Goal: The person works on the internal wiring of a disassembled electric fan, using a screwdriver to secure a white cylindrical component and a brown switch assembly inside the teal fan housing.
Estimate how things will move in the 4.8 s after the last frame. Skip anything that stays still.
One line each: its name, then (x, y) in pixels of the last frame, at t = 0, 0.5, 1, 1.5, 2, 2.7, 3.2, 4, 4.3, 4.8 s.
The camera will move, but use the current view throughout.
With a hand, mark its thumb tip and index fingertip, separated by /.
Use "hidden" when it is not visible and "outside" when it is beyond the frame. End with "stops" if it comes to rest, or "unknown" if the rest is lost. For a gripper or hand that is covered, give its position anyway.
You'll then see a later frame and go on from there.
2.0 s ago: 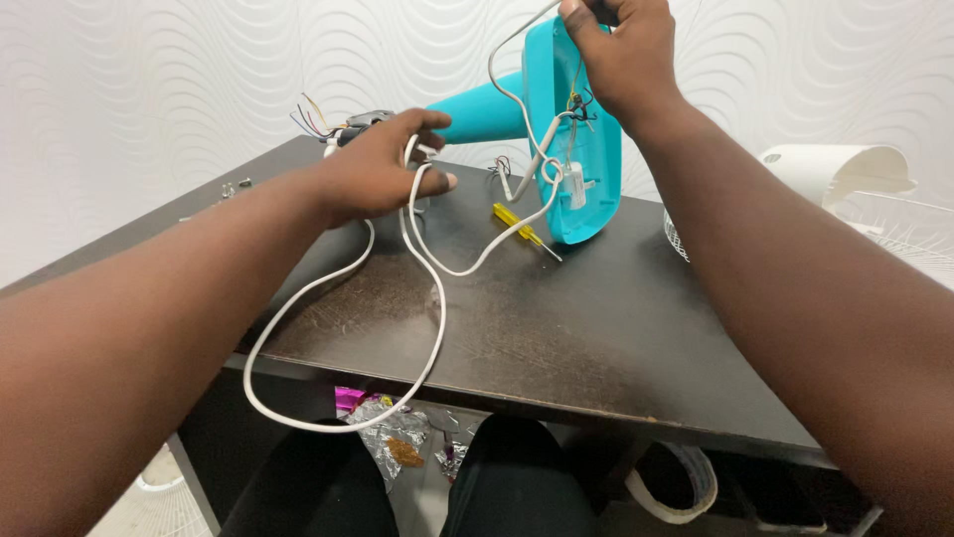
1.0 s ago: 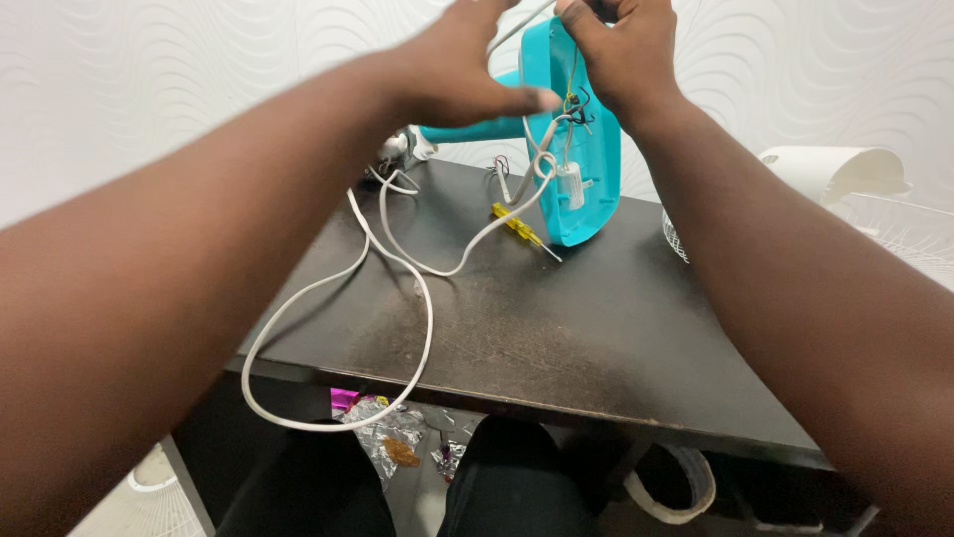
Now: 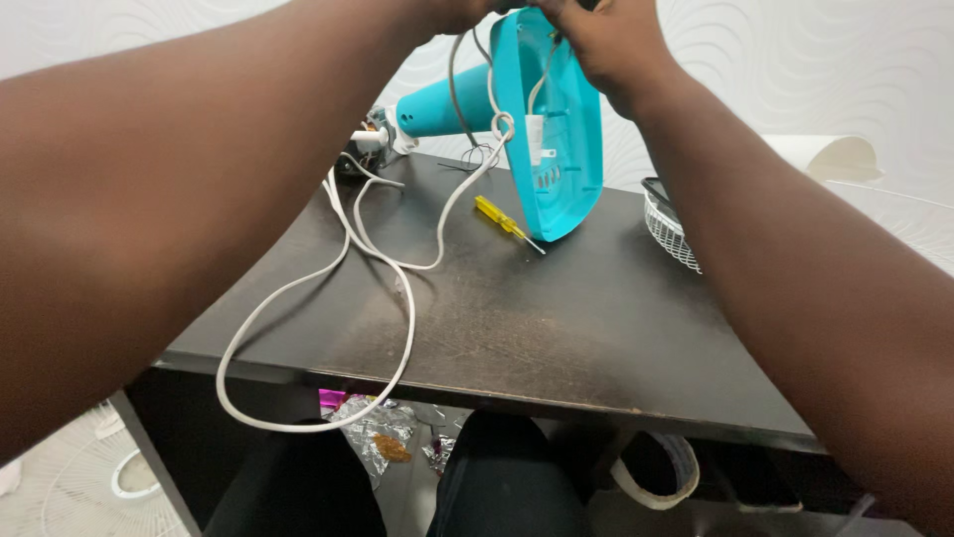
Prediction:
white power cord: (394, 264) (388, 267) (390, 264) (386, 266) (395, 267) (408, 276) (409, 282) stops
white cylindrical capacitor: (534, 139) (536, 145) (533, 150) (534, 157) (533, 190) (545, 200) (565, 216) (572, 223) (584, 209) (608, 181)
white sleeved wire bundle: (455, 67) (474, 36) (454, 78) (457, 100) (550, 41) (523, 84) (523, 82) (533, 100) (483, 118) (511, 99)
left hand: (529, 32)/outside (506, 86)/(453, 74) (496, 33)/(486, 43) (552, 9)/(529, 36) (480, 60)/(460, 74) (469, 85)/(468, 47) (459, 104)/(462, 57) (445, 107)/(468, 41) stops
right hand: outside outside/(546, 1) outside outside/(560, 7) (572, 90)/(580, 37) (541, 122)/(561, 117) (556, 108)/(572, 142) (563, 143)/(570, 123) (498, 142)/(512, 74) (512, 140)/(509, 76)

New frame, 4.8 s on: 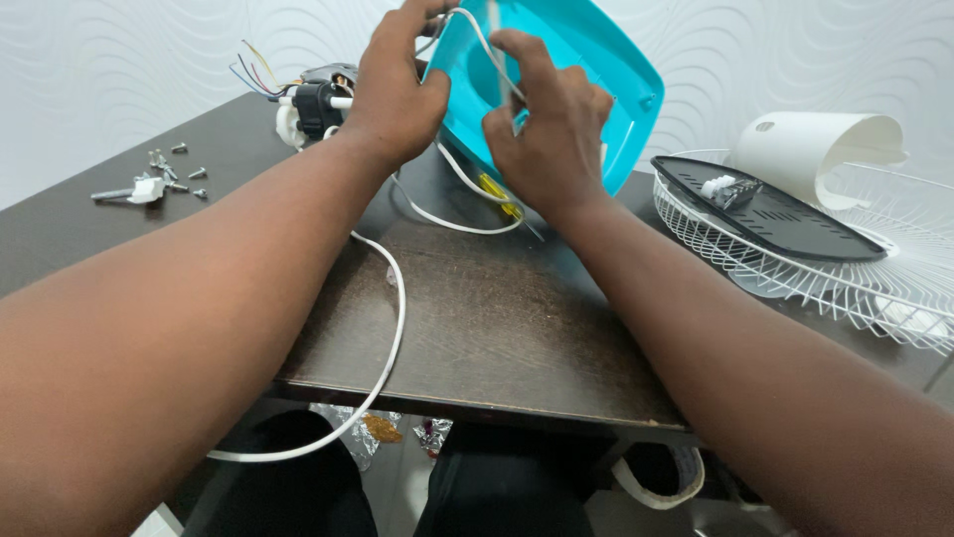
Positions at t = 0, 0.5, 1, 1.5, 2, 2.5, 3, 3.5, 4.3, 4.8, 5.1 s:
white cylindrical capacitor: (602, 158) (577, 178) (557, 194) (558, 197) (559, 193) (551, 195) (550, 194) (546, 200) stops
white sleeved wire bundle: (499, 67) (505, 76) (491, 90) (491, 88) (512, 109) (500, 93) (508, 84) (498, 90) (497, 103) stops
left hand: (429, 74)/(448, 6) (428, 72)/outside (432, 74)/(426, 4) (434, 72)/(427, 12) (428, 71)/(435, 14) (425, 76)/(439, 15) (424, 82)/(436, 13) (427, 84)/(442, 11) (432, 77)/(445, 5) stops
right hand: (500, 113)/(497, 41) (511, 132)/(509, 109) (510, 92)/(517, 86) (495, 111)/(514, 50) (536, 123)/(537, 107) (513, 97)/(501, 72) (529, 95)/(528, 75) (526, 98)/(517, 76) (530, 118)/(511, 95) (539, 105)/(532, 88) (533, 124)/(523, 102)

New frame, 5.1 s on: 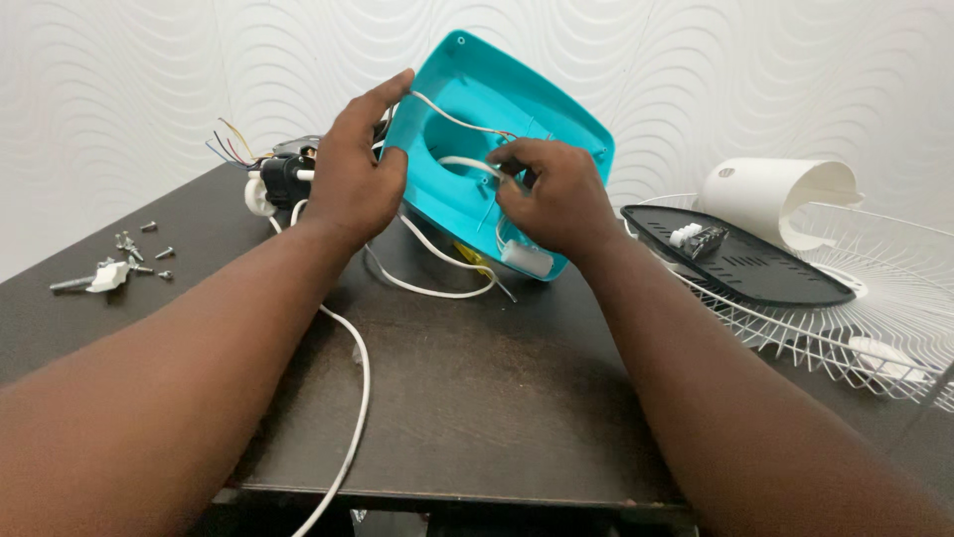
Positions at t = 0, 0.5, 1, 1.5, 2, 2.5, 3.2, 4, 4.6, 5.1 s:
white cylindrical capacitor: (526, 258) (536, 264) (539, 259) (542, 253) (545, 248) (546, 241) (511, 240) (507, 239) (507, 163) (520, 161)
white sleeved wire bundle: (468, 163) (451, 164) (440, 170) (444, 155) (473, 175) (477, 158) (451, 132) (446, 131) (472, 177) (474, 179)
left hand: (397, 146)/(406, 73) (401, 138)/(386, 93) (385, 150)/(369, 89) (417, 155)/(391, 68) (424, 156)/(386, 69) (420, 161)/(385, 70) (430, 152)/(382, 79) (401, 151)/(405, 60) (439, 166)/(460, 158) (458, 175)/(439, 169)
right hand: (504, 182)/(492, 162) (492, 183)/(479, 166) (479, 189)/(468, 173) (477, 166)/(468, 155) (513, 206)/(522, 187) (529, 192)/(533, 161) (493, 207)/(508, 146) (498, 244)/(518, 212) (505, 160)/(503, 157) (528, 159)/(521, 152)

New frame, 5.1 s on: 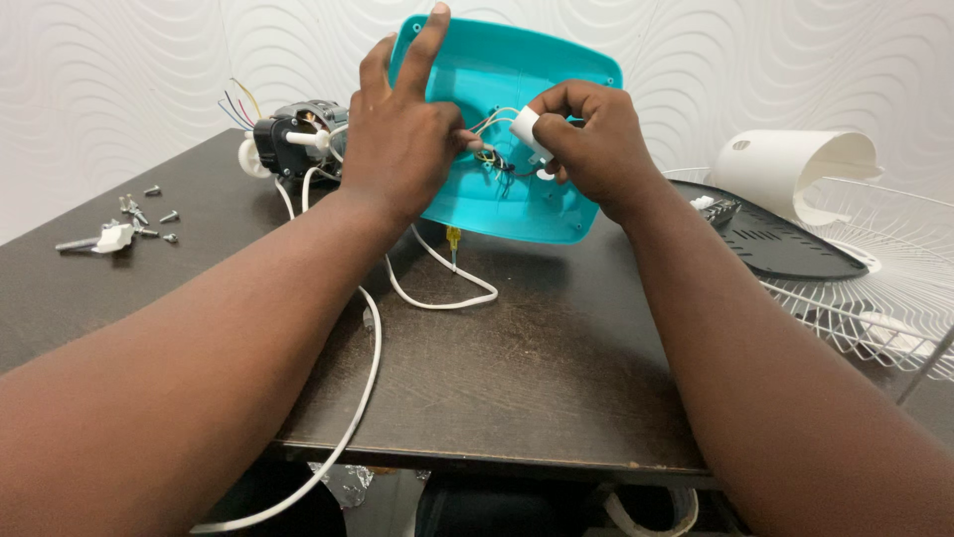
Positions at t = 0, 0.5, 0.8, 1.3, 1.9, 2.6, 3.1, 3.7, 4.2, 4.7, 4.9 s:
white cylindrical capacitor: (531, 131) (526, 136) (510, 143) (500, 152) (499, 139) (503, 137) (503, 137) (501, 129) (497, 143) (489, 141) (488, 142)
white sleeved wire bundle: (483, 151) (469, 139) (463, 148) (460, 147) (455, 146) (455, 148) (455, 147) hidden hidden (442, 127) (442, 127)
left hand: (466, 147)/(447, 140) (448, 133)/(438, 138) (446, 144)/(432, 144) (444, 135)/(432, 134) (450, 127)/(396, 5) (450, 121)/(401, 2) (451, 122)/(400, 10) (448, 124)/(397, 5) (445, 112)/(398, 6) (443, 106)/(404, 5) (444, 98)/(396, 4)
right hand: (539, 128)/(531, 122) (520, 135)/(530, 135) (517, 158)/(513, 135) (499, 154)/(506, 137) (510, 143)/(513, 115) (524, 120)/(508, 112) (525, 122)/(509, 114) (515, 123)/(510, 118) (504, 163)/(509, 139) (501, 154)/(511, 137) (502, 162)/(510, 143)

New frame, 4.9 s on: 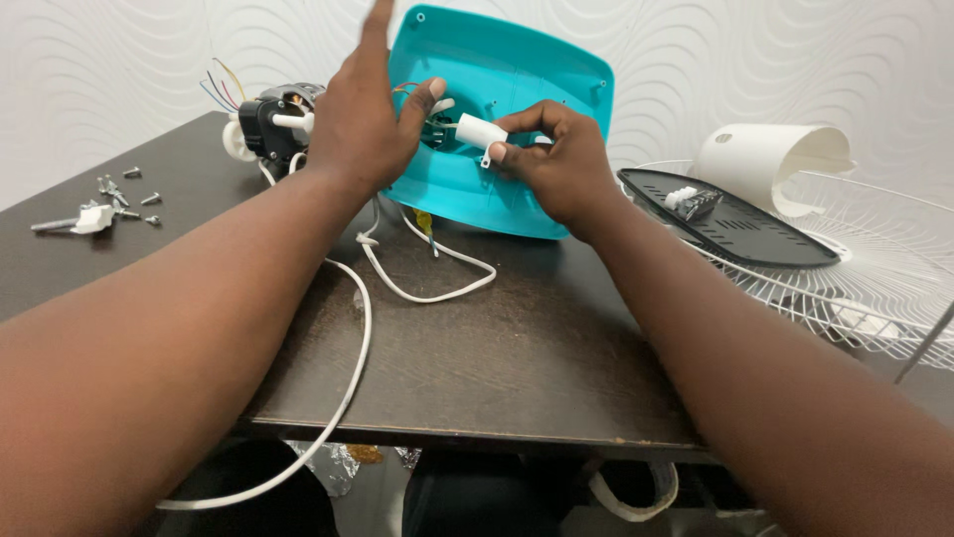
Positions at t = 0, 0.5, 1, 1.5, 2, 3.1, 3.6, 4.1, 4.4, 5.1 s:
teal fan housing: (498, 122) (500, 123) (496, 124) (494, 128) (497, 133) (506, 140) stops
white power cord: (364, 292) (364, 292) (364, 292) (353, 282) (349, 287) (357, 315) stops
left hand: (437, 87)/outside (398, 84)/(391, 20) (358, 3)/(372, 17) (355, 130)/(356, 129) (372, 98)/(368, 106) (243, 123)/(246, 116) (119, 167)/(122, 165) (148, 202)/(126, 199) (138, 207)/(122, 202) (425, 154)/(415, 140)

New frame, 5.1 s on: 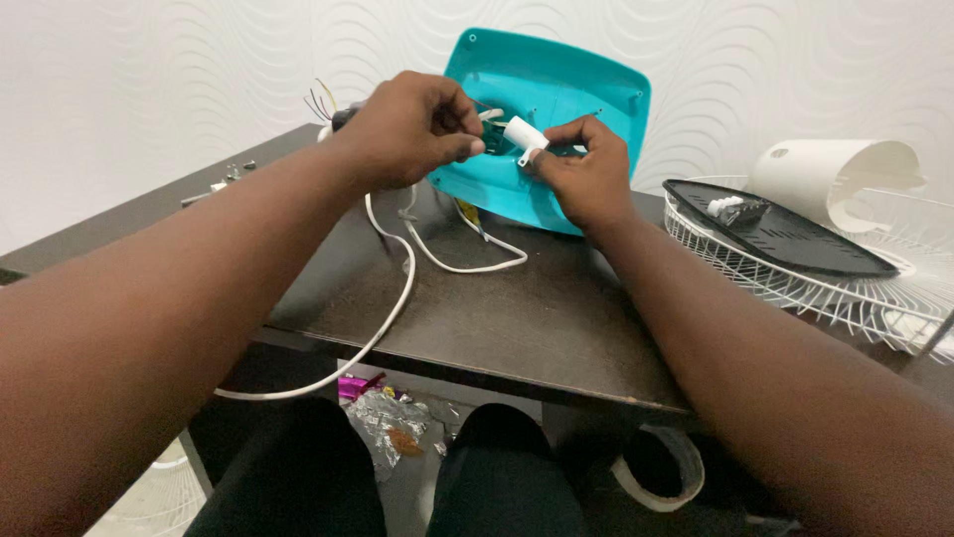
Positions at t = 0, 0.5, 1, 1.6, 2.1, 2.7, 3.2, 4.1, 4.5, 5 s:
small metal screw: (487, 146) (520, 157) (517, 157) (521, 154) (526, 151) (529, 150) (528, 151) (532, 151) (532, 151) hidden
left hand: (473, 148)/(465, 136) (517, 156)/(512, 146) (512, 156)/(506, 154) (518, 155)/(512, 156) (522, 155)/(517, 159) (532, 150)/(520, 159) (521, 155)/(513, 148) (527, 155)/(520, 149) stops
right hand: (534, 155)/(549, 141) (535, 148)/(550, 135) (533, 145)/(549, 132) (534, 146)/(544, 117) stops

